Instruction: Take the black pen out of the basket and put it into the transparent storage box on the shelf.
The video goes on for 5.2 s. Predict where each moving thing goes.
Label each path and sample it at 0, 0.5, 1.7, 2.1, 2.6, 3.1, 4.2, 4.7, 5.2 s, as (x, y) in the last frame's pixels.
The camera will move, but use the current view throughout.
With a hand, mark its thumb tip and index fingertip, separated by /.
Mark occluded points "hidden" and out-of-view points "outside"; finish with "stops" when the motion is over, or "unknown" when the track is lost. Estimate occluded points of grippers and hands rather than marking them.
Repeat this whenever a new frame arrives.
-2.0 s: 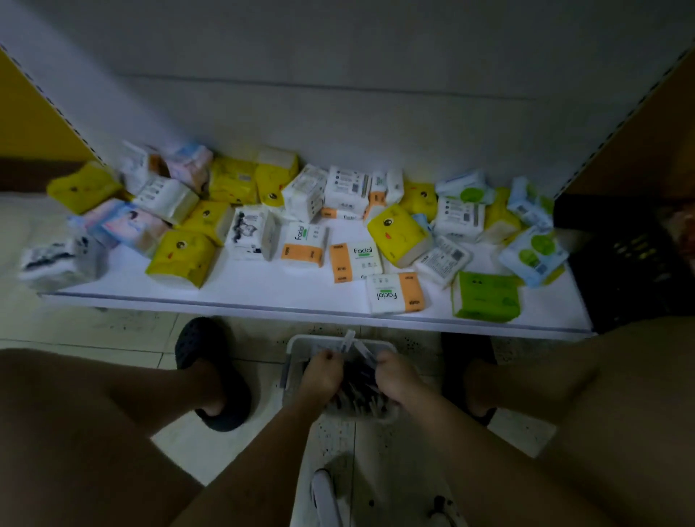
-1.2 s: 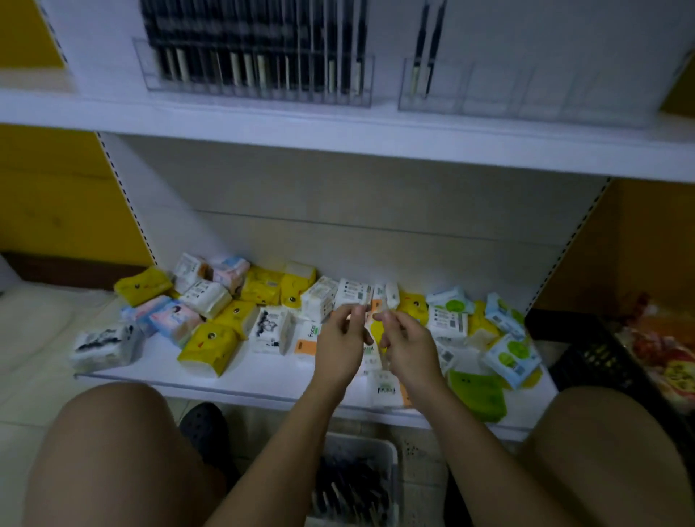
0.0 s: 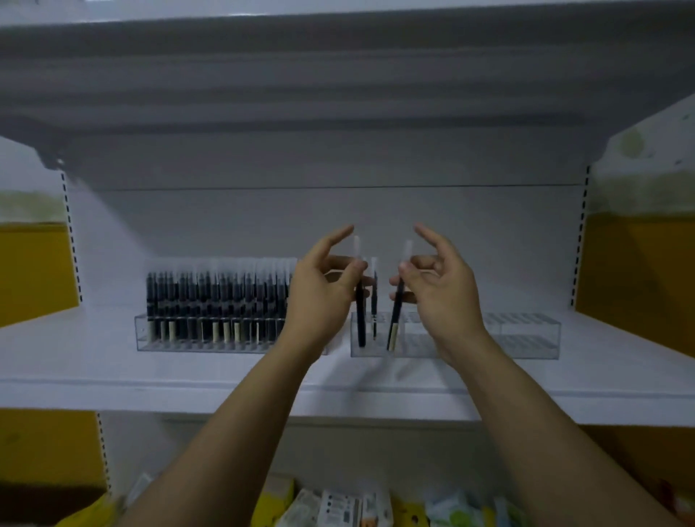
black pen with clear cap: (359, 293) (359, 274) (363, 299) stops
black pen with clear cap: (399, 297) (385, 272) (374, 301) stops
left hand: (362, 260)/(356, 228) (358, 238)/(353, 218) (364, 272)/(366, 253) (358, 297)/(353, 269) (331, 434)/(330, 398) outside outside outside outside
right hand: (404, 260)/(411, 224) (390, 240)/(394, 218) (375, 298)/(379, 246) (368, 309)/(383, 255) (355, 445)/(356, 386) outside outside outside outside

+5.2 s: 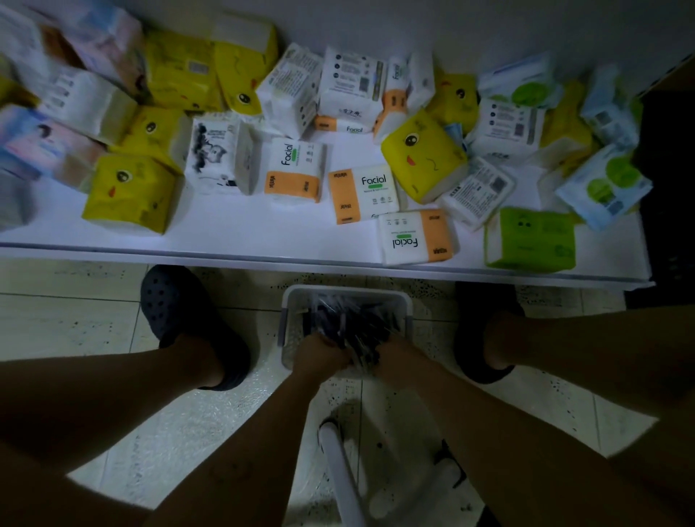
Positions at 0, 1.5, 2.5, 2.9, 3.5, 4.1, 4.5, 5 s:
black pen with clear cap: hidden (338, 313) (559, 111) hidden hidden hidden hidden hidden
black pen with clear cap: hidden (390, 310) (669, 70) hidden hidden hidden hidden hidden
left hand: (349, 357)/(346, 357) (339, 323)/(349, 327) unknown
right hand: (375, 365)/(379, 358) (393, 322)/(387, 334) unknown

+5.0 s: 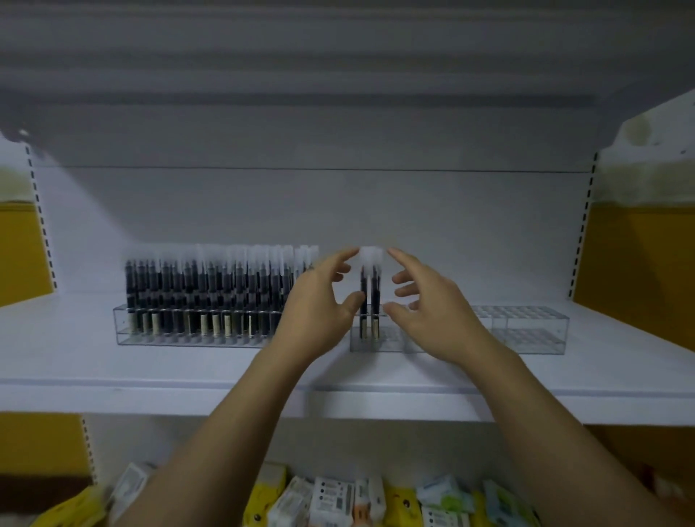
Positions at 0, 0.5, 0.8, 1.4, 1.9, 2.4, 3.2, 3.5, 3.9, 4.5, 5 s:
black pen with clear cap: hidden hidden hidden hidden hidden hidden outside outside outside outside (379, 505)
black pen with clear cap: hidden hidden hidden hidden hidden hidden outside outside outside outside (410, 520)
left hand: (364, 291)/(358, 247) (347, 426)/(348, 401) outside outside outside outside outside outside outside outside (387, 501)/(390, 502)
right hand: (381, 299)/(387, 241) (375, 427)/(371, 413) outside/(337, 526) outside outside outside outside outside outside outside (409, 501)/(391, 514)

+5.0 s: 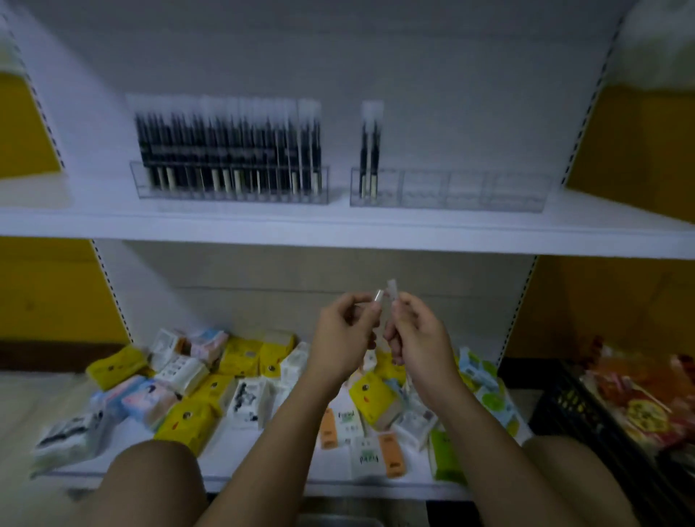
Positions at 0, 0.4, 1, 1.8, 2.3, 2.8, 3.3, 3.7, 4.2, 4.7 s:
black pen with clear cap: (371, 313) (403, 241) (411, 110) (388, 137) (387, 147) (387, 149) (386, 146) (386, 146) (386, 146) hidden
black pen with clear cap: (395, 315) (445, 237) (430, 117) (412, 117) (413, 114) (397, 148) (398, 146) (398, 146) (398, 146) hidden
left hand: (377, 301)/(380, 303) (418, 188)/(414, 172) (419, 56)/(414, 39) (403, 90)/(400, 85) (399, 103)/(394, 102) (393, 104)/(392, 98) (390, 98)/(386, 58) (388, 197)/(384, 156) (336, 385)/(330, 356) (312, 518)/(308, 504)
right hand: (395, 302)/(380, 309) (436, 183)/(425, 180) (437, 69)/(447, 39) (421, 78)/(430, 57) (418, 80)/(428, 55) (402, 139)/(397, 90) (409, 124)/(430, 51) (385, 201)/(398, 136) (351, 394)/(351, 358) (340, 517)/(341, 503)

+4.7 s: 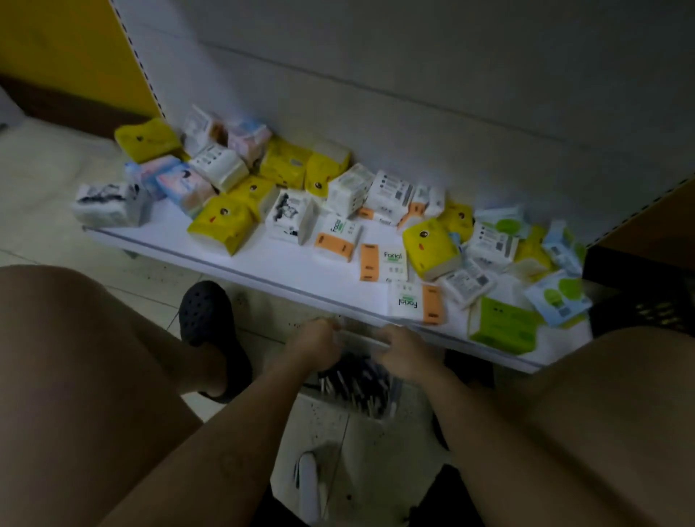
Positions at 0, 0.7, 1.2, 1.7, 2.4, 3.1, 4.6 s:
black pen with clear cap: hidden hidden hidden (329, 377) (340, 358) (382, 284) hidden
black pen with clear cap: hidden hidden hidden (367, 397) (377, 362) (426, 292) hidden
left hand: (344, 346)/(341, 331) (347, 395)/(344, 391) (352, 385)/(348, 392) (340, 378)/(341, 380) (340, 367)/(345, 367) (397, 278)/(400, 287) unknown
right hand: (371, 352)/(373, 339) (366, 390)/(366, 396) (370, 401)/(371, 405) (367, 399)/(369, 404) (377, 373)/(369, 376) (433, 281)/(415, 281) unknown

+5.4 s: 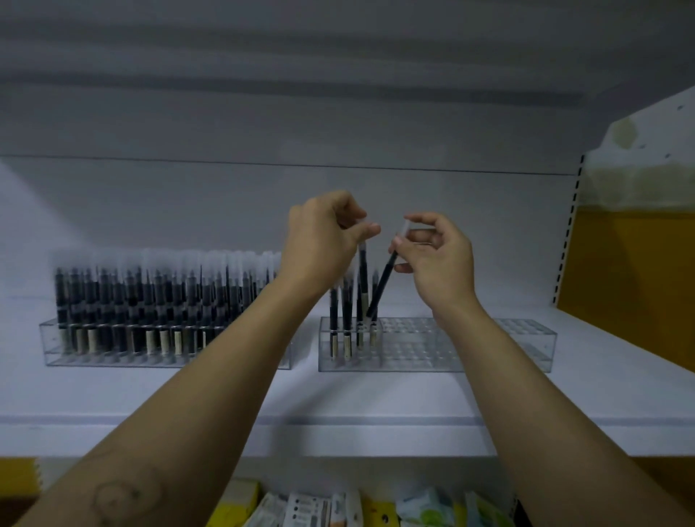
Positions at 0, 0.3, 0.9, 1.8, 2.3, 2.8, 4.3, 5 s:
black pen with clear cap: (363, 269) (362, 296) (361, 307) (360, 304) (360, 304) hidden hidden hidden
black pen with clear cap: (387, 272) (373, 301) (374, 307) (374, 306) (374, 306) hidden hidden hidden
left hand: (380, 223)/(363, 220) (384, 245)/(370, 242) (371, 263)/(365, 251) (329, 508)/(319, 457) outside outside outside outside
right hand: (396, 238)/(404, 218) (374, 266)/(372, 249) (380, 301)/(375, 241) (361, 519)/(360, 448) outside outside outside outside

